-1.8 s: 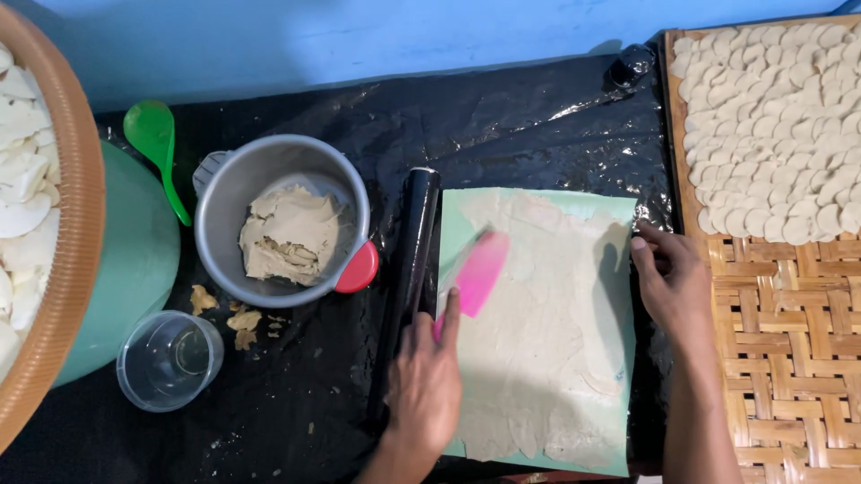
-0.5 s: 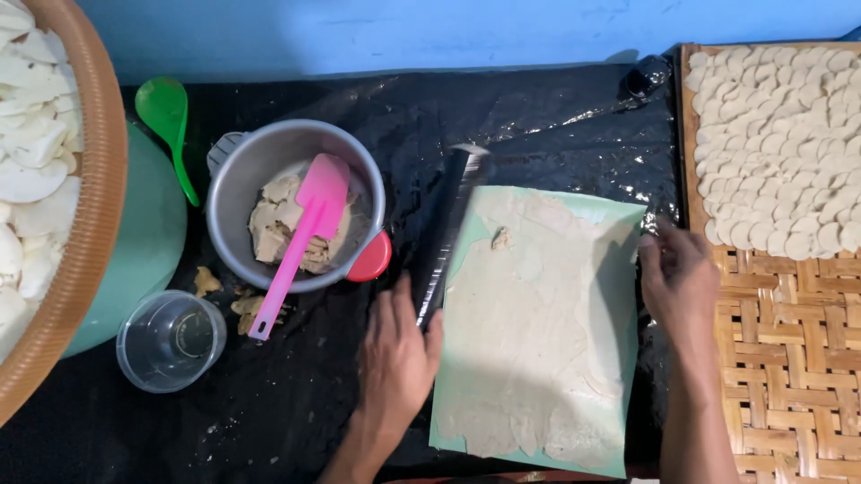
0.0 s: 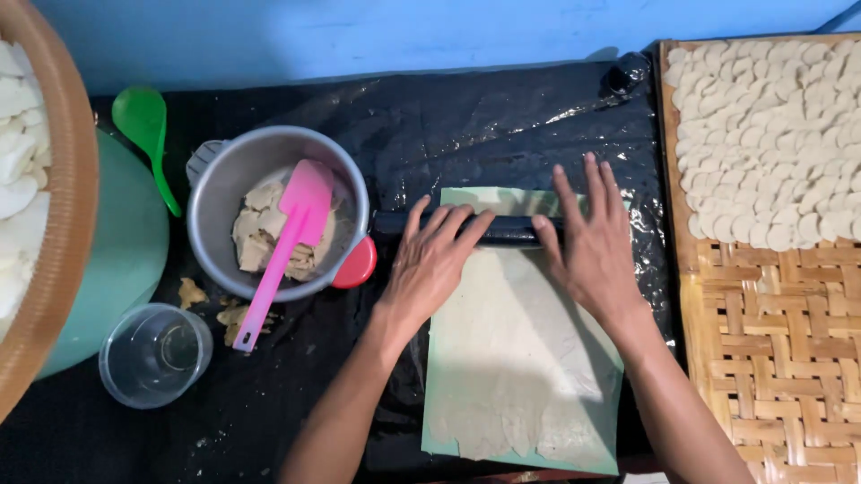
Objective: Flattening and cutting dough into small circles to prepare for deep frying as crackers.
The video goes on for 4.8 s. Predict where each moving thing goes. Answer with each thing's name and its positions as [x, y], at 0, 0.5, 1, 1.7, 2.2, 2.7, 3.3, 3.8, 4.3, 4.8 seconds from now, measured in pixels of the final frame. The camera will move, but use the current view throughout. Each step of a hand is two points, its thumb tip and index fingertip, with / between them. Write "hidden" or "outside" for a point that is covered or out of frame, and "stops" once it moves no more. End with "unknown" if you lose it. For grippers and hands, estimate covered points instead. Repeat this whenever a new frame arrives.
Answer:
black rolling pin: [498, 230] [505, 227] [510, 236] [512, 232] [505, 270] [516, 247] [514, 280] [517, 225] [519, 229] [510, 258]
left hand: [463, 243]/[486, 211] [469, 241]/[484, 196] [468, 253]/[488, 218] [489, 246]/[494, 193] [462, 283]/[471, 249] [498, 241]/[477, 190] [458, 291]/[475, 243] [493, 223]/[484, 172] [486, 236]/[474, 177] [474, 292]/[465, 241]
right hand: [538, 219]/[560, 169] [541, 229]/[568, 175] [551, 251]/[564, 206] [544, 249]/[572, 200] [553, 308]/[564, 262] [548, 246]/[568, 199] [541, 315]/[569, 266] [561, 210]/[581, 168] [549, 229]/[580, 183] [540, 312]/[557, 266]

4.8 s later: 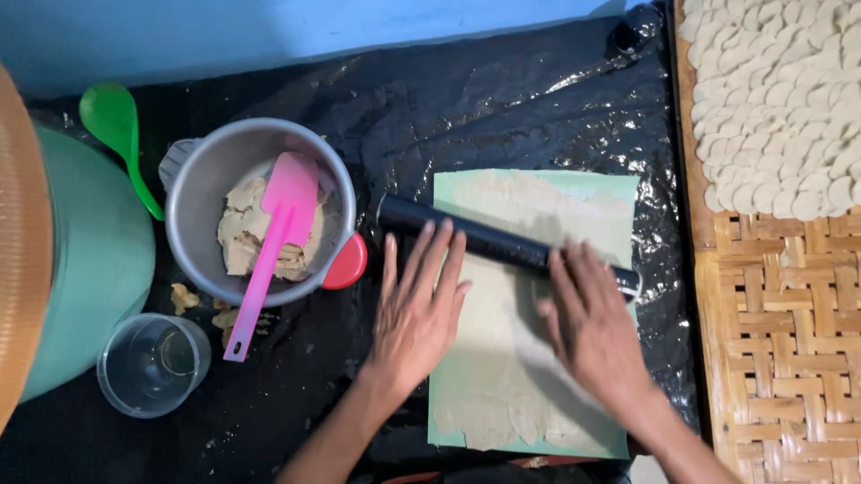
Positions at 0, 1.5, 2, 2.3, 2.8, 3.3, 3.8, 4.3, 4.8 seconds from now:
pink spatula: [276, 242] [276, 242] [276, 242] [276, 242] [276, 242] [276, 242] [281, 241] [220, 266] [273, 183]
black rolling pin: [509, 247] [505, 267] [504, 286] [503, 254] [492, 288] [496, 231] [493, 276] [500, 273] [500, 273]
left hand: [470, 287]/[458, 235] [464, 299]/[459, 249] [471, 304]/[450, 252] [472, 219]/[449, 166] [442, 339]/[427, 301] [394, 302]/[372, 274] [270, 288]/[254, 259] [200, 290]/[206, 291] [242, 164]/[244, 155]
right hand: [543, 303]/[559, 253] [539, 284]/[551, 234] [535, 290]/[544, 236] [529, 214]/[547, 158] [522, 299]/[550, 234] [530, 170]/[554, 120] [511, 282]/[542, 220] [365, 266]/[370, 201] [348, 226]/[369, 168]

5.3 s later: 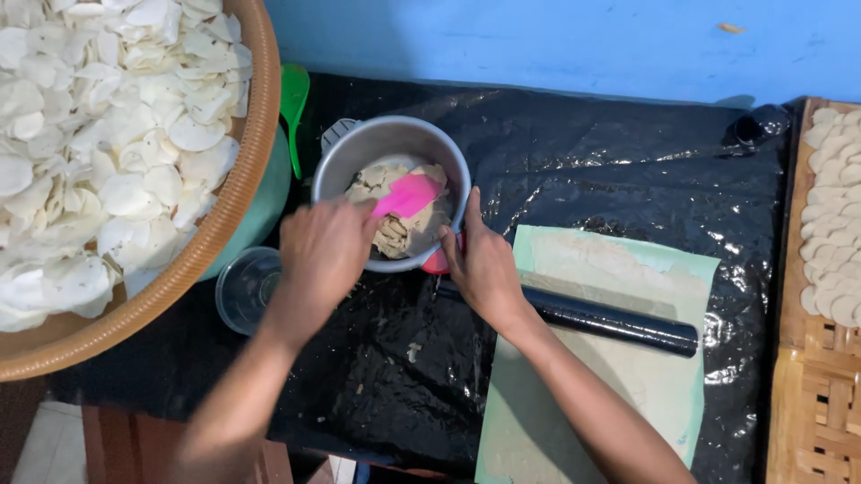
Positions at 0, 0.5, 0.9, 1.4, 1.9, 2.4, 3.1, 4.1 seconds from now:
pink spatula: [377, 208] [366, 211] [411, 198] [386, 239] [395, 251] [448, 307] [448, 293] [386, 215]
black rolling pin: [568, 312] [568, 312] [568, 312] [568, 312] [562, 328] [644, 254] [672, 274] [651, 278]
grey pot with red handle: [391, 194] [390, 193] [385, 198] [386, 202] [393, 195] [393, 195] [393, 195] [363, 137]
left hand: [376, 225]/[367, 220] [365, 219]/[360, 212] [403, 182]/[397, 179] [379, 263]/[368, 254] [382, 291]/[370, 284] [423, 336]/[421, 332] [396, 318]/[436, 287] [377, 236]/[365, 212]
right hand: [444, 229]/[479, 187] [445, 228]/[479, 189] [444, 231]/[479, 190] [444, 238]/[478, 199] [478, 322]/[494, 269] [617, 268]/[657, 239] [637, 274]/[686, 255] [617, 285]/[661, 259]

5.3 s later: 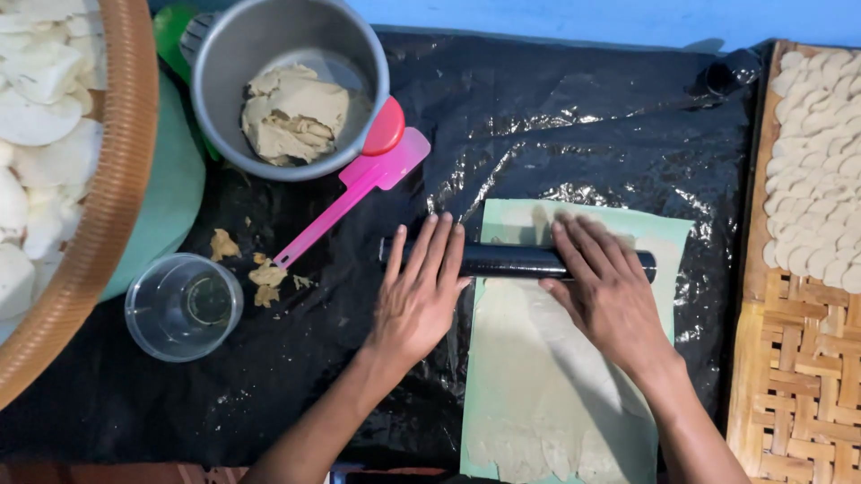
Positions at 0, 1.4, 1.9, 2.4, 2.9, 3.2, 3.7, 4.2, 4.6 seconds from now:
black rolling pin: [517, 261] [508, 271] [510, 241] [509, 303] [513, 285] [516, 249] [511, 279] [520, 227] [512, 244]
left hand: [467, 282]/[456, 229] [472, 295]/[473, 247] [495, 212]/[470, 155] [453, 344]/[469, 293] [485, 308]/[478, 251] [508, 224]/[480, 163] [477, 301]/[473, 268] [502, 200]/[481, 147] [500, 251]/[478, 186]
right hand: [542, 284]/[557, 226] [546, 271]/[558, 234] [549, 203]/[579, 152] [556, 348]/[567, 294] [547, 305]/[566, 255] [551, 218]/[574, 168] [541, 308]/[559, 250] [558, 186]/[573, 138] [553, 226]/[580, 175]

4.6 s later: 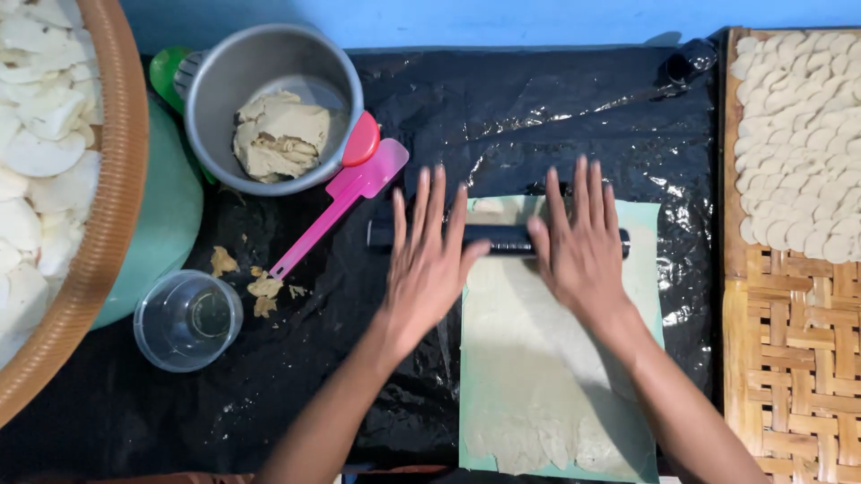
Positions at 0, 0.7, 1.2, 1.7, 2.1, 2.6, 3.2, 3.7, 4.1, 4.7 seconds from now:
black rolling pin: [498, 239] [505, 209] [505, 246] [518, 245] [525, 204] [557, 168] [512, 238] [518, 230] [443, 168] [453, 120]
small black round cutter: [689, 62] [689, 62] [689, 62] [689, 62] [689, 62] [689, 62] [689, 62] [689, 62] [689, 62] [734, 30]
green sheet with flattened dough: [560, 336] [560, 336] [560, 336] [560, 336] [560, 336] [560, 336] [560, 336] [560, 336] [587, 315] [594, 301]
left hand: [486, 246]/[459, 186] [494, 182]/[469, 135] [474, 266]/[474, 224] [488, 268]/[482, 217] [518, 180]/[489, 127] [521, 209]/[499, 158] [498, 253]/[490, 203] [493, 253]/[494, 209] [440, 202]/[412, 168] [479, 134]/[441, 108]
right hand: [535, 219]/[556, 168] [542, 170]/[558, 124] [541, 272]/[572, 213] [559, 260]/[588, 208] [575, 158]/[594, 116] [853, 135]/[771, 96] [560, 245]/[581, 191] [706, 176]/[717, 158] [691, 189]/[695, 187] [713, 50]/[752, 2]

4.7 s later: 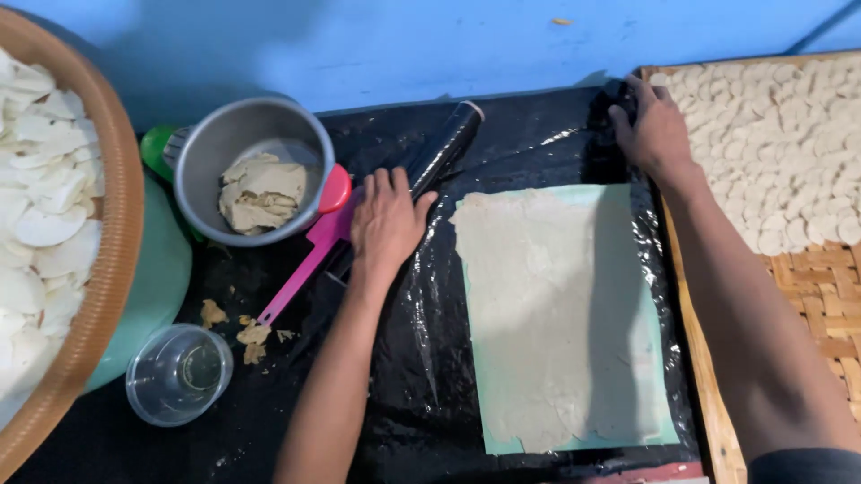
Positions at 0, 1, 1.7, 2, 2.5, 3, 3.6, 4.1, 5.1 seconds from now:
small black round cutter: [623, 97] [472, 237] [466, 243] [463, 244] [479, 229] [492, 234] [495, 229] [524, 235] [568, 241]
left hand: [434, 195]/[399, 177] [440, 222]/[450, 204] [438, 223]/[449, 219] [438, 223]/[444, 218] [437, 222]/[444, 222] [437, 221]/[444, 224] [435, 221]/[443, 223] [435, 223]/[442, 225] [443, 226]/[439, 227]
right hand: [614, 113]/[633, 76] [470, 257]/[484, 210] [452, 251]/[481, 240] [453, 256]/[476, 233] [472, 240]/[498, 225] [484, 245]/[512, 229] [483, 240]/[511, 227] [512, 245]/[543, 223] [554, 252]/[589, 233]

